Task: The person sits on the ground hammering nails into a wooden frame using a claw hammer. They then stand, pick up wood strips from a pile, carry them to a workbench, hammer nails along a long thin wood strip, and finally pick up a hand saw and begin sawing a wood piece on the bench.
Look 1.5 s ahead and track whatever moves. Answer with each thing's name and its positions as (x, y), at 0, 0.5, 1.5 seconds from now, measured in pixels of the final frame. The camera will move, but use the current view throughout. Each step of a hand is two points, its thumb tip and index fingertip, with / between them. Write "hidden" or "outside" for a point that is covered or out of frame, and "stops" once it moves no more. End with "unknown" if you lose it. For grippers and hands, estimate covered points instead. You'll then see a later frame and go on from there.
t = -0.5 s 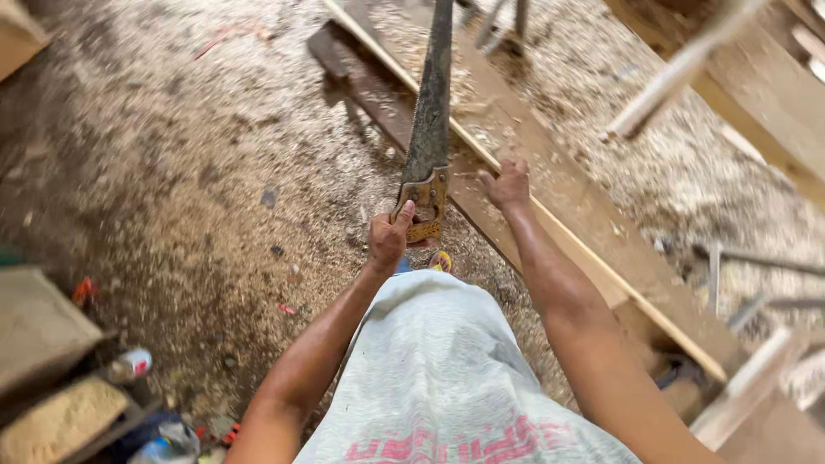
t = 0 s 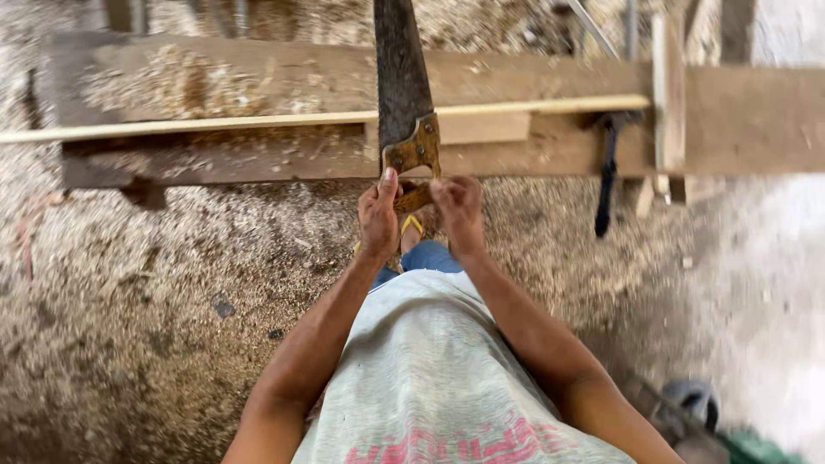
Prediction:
hand saw with wooden handle: (405, 103) (573, 128) (564, 56)
short wood piece: (454, 129) (454, 129) (435, 62)
long thin pale wood strip: (309, 119) (309, 119) (355, 121)
left hand: (389, 173)/(398, 197) (516, 172)/(502, 123) (513, 63)/(503, 60)
right hand: (436, 187)/(448, 175) (564, 196)/(560, 194) (563, 127)/(570, 127)

